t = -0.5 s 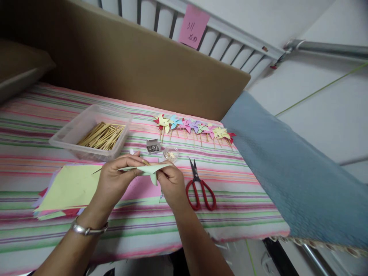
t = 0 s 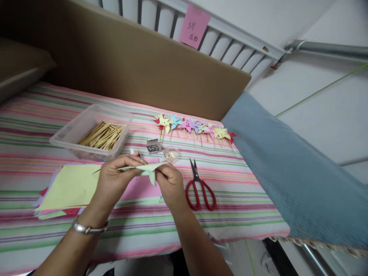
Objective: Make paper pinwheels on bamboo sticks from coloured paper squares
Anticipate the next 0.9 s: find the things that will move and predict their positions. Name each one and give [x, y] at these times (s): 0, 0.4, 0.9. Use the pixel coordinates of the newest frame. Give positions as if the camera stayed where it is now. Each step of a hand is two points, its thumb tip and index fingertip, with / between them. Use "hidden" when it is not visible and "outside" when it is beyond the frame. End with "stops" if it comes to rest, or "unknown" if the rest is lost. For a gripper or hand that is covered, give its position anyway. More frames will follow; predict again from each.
light green paper pinwheel on a stick: [149, 169] [149, 166] [126, 152]
left hand: [145, 167]/[143, 168] [145, 165]/[139, 164] [125, 153]/[118, 143]
right hand: [154, 169]/[147, 169] [153, 168]/[146, 166] [145, 176]/[144, 174]

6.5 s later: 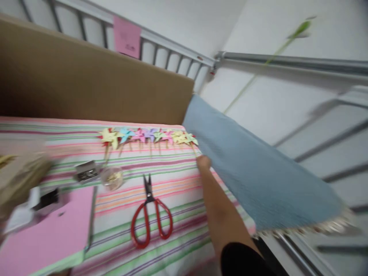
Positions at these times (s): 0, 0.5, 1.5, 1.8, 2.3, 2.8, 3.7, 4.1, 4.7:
red-handled scissors: [150, 204] [150, 204] [150, 204] [150, 204] [150, 204] [150, 204] [149, 206] [167, 235] hidden
right hand: [195, 156]/[198, 155] [172, 159]/[173, 156] [63, 214]/[63, 212] [58, 220]/[55, 221] [60, 222]/[56, 224] [122, 209]/[123, 203] [146, 222]/[154, 207] [161, 246]/[155, 236] unknown

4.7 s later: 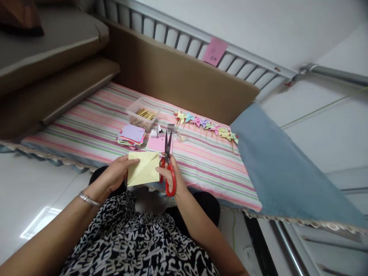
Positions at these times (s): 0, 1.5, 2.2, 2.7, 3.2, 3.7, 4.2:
yellow paper square: [144, 168] [136, 165] [142, 164] [144, 166] [144, 168] [148, 172] [147, 171]
red-handled scissors: [167, 161] [168, 213] [169, 208] [169, 210] [169, 207] stops
left hand: [142, 161]/[146, 159] [141, 168]/[139, 162] [146, 167]/[144, 160] [148, 168]/[146, 162] [148, 170]/[147, 165] [151, 174]/[151, 168] [150, 174]/[150, 168]
right hand: [157, 168]/[162, 154] [161, 218]/[159, 209] [161, 214]/[159, 208] stops

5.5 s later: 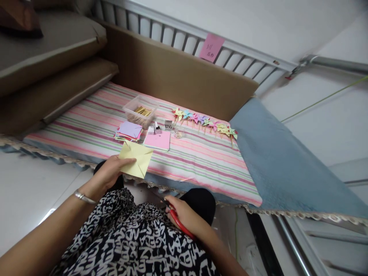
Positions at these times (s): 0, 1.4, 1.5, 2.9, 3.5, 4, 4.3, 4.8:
yellow paper square: [136, 159] [138, 158] [138, 158] [139, 160] [136, 158] [149, 179] [151, 175] [146, 164]
red-handled scissors: [173, 212] [171, 193] [169, 196] [166, 196] [167, 202] [182, 168] [172, 163] [170, 168]
left hand: [137, 161]/[138, 158] [141, 162]/[140, 158] [141, 162]/[140, 159] [141, 163]/[142, 159] [137, 161]/[139, 157] [149, 180]/[151, 178] [149, 172]/[152, 171] [150, 166]/[149, 158]
right hand: [171, 212]/[163, 205] [161, 198]/[159, 191] [159, 201]/[158, 197] [157, 202]/[155, 201] [163, 209]/[157, 203] [170, 174]/[173, 161] [163, 171]/[164, 159] [160, 173]/[163, 161]

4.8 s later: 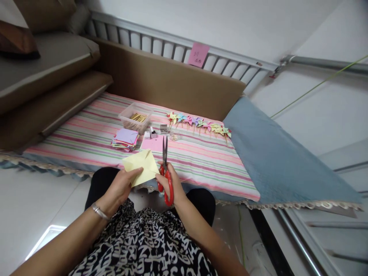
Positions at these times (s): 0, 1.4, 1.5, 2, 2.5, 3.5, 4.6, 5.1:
red-handled scissors: [166, 169] [167, 197] [167, 197] [167, 197] [171, 200] [169, 163] [168, 192] [167, 191]
left hand: [146, 169]/[145, 162] [140, 171]/[142, 164] [140, 171]/[142, 164] [140, 171]/[142, 164] [137, 168]/[138, 163] [148, 169]/[150, 163] [141, 167]/[140, 163] [141, 167]/[141, 162]
right hand: [156, 175]/[158, 163] [159, 204]/[159, 204] [159, 205]/[159, 204] [159, 205]/[160, 204] [172, 209]/[164, 205] [159, 167]/[163, 159] [160, 198]/[159, 197] [159, 197]/[158, 196]

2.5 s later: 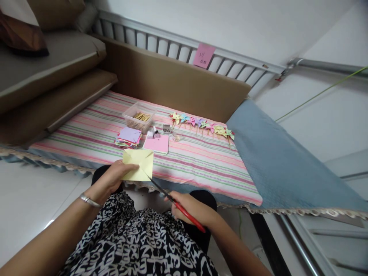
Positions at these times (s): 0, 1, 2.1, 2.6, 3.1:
yellow paper square: [139, 165] [152, 165] [141, 164] stops
red-handled scissors: [174, 201] [171, 164] [170, 192] stops
left hand: [140, 167]/[141, 162] [151, 168]/[153, 163] [144, 166]/[143, 162] stops
right hand: [174, 210]/[166, 205] [162, 167]/[166, 159] [162, 198]/[162, 197] stops

